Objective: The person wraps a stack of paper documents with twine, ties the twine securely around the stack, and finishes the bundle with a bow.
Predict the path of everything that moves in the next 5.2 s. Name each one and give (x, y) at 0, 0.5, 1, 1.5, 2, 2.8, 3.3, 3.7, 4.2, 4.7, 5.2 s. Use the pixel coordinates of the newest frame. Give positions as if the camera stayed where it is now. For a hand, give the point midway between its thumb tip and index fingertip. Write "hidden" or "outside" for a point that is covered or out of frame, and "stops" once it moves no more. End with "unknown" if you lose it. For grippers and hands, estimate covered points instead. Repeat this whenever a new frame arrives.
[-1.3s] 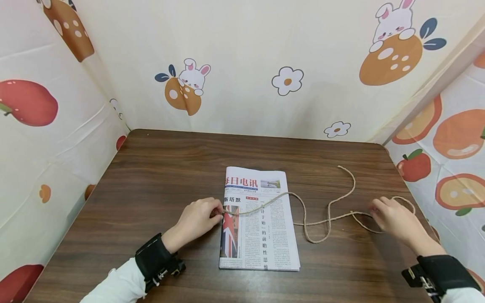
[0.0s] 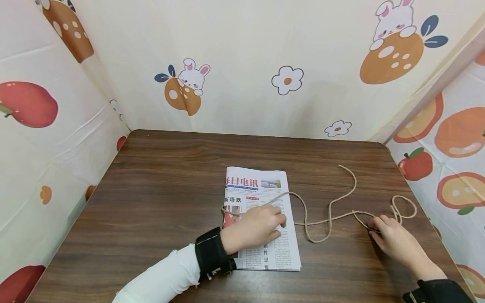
length of tan twine: (302, 202) (303, 203) (303, 202) (297, 193) (297, 191) (296, 192) (297, 197) (288, 217) (278, 215) (276, 205) (267, 196)
left hand: (282, 232) (307, 237) (311, 233) (309, 214) (305, 209) (310, 222) (303, 228) (270, 208) (228, 193) (213, 195) (213, 200)
right hand: (374, 233) (375, 237) (370, 241) (358, 246) (344, 248) (329, 235) (320, 238) (328, 241) (327, 241) (322, 216) (304, 188)

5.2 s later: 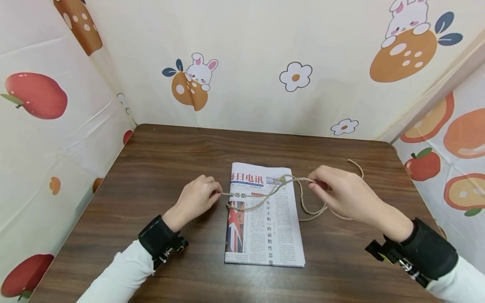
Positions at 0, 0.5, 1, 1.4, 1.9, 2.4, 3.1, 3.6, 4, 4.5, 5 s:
length of tan twine: (273, 193) (271, 192) (268, 193) (266, 199) (264, 204) (255, 202) (261, 193) (263, 186) (265, 184) (263, 189) (268, 198)
left hand: (219, 195) (232, 197) (248, 210) (248, 212) (247, 215) (244, 209) (240, 201) (237, 193) (237, 192) (241, 199) (245, 206)
right hand: (311, 185) (292, 159) (265, 151) (239, 161) (237, 189) (242, 193) (263, 204) (261, 203) (262, 208) (250, 238) (245, 253)

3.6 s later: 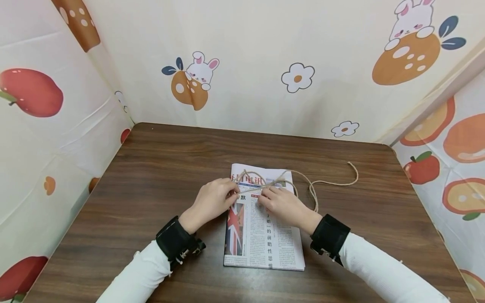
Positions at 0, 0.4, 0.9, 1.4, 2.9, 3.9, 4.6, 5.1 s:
length of tan twine: (264, 188) (266, 186) (264, 191) (269, 200) (269, 200) (272, 192) stops
left hand: (238, 195) (237, 194) (242, 201) (245, 209) (225, 232) (147, 230) (141, 222) (201, 217)
right hand: (262, 205) (262, 210) (251, 241) (245, 257) (321, 192) (348, 199) (363, 199) (325, 210)

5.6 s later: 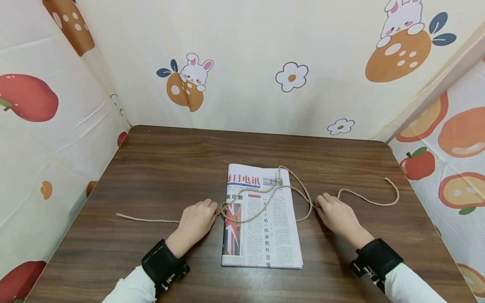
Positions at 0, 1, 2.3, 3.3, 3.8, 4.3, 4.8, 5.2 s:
length of tan twine: (268, 191) (263, 207) (263, 211) (262, 199) (263, 203) stops
left hand: (213, 215) (167, 228) (223, 213) (179, 222) (199, 216) (227, 212) (225, 211) (220, 218)
right hand: (320, 209) (350, 201) (305, 197) (312, 193) (302, 195) (292, 199) (296, 195) (290, 191)

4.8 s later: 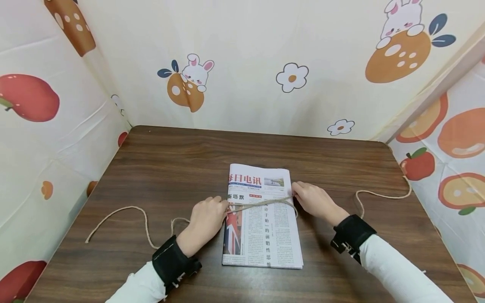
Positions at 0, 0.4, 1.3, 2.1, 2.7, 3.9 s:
stack of folded newspapers: (262, 215) (262, 215) (262, 215) (256, 212) (251, 204) (255, 200)
length of tan twine: (262, 204) (262, 205) (261, 204) (257, 205) (255, 193) (258, 196)
left hand: (225, 211) (220, 218) (243, 241) (240, 242) (222, 218) (217, 200)
right hand: (296, 195) (290, 191) (276, 179) (277, 181) (289, 188) (296, 201)

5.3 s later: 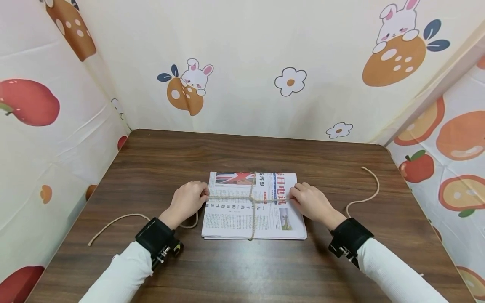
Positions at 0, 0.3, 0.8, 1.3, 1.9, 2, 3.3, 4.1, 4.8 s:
stack of folded newspapers: (254, 205) (254, 205) (254, 205) (254, 205) (256, 203) (256, 203) (256, 188) (261, 212) (261, 214)
length of tan twine: (253, 199) (253, 199) (254, 200) (254, 200) (256, 199) (256, 198) (258, 187) (260, 209) (260, 212)
left hand: (206, 198) (207, 199) (208, 196) (209, 198) (211, 196) (209, 194) (209, 181) (211, 212) (210, 220)
right hand: (293, 200) (294, 200) (297, 198) (300, 200) (299, 196) (299, 196) (305, 185) (313, 217) (323, 219)

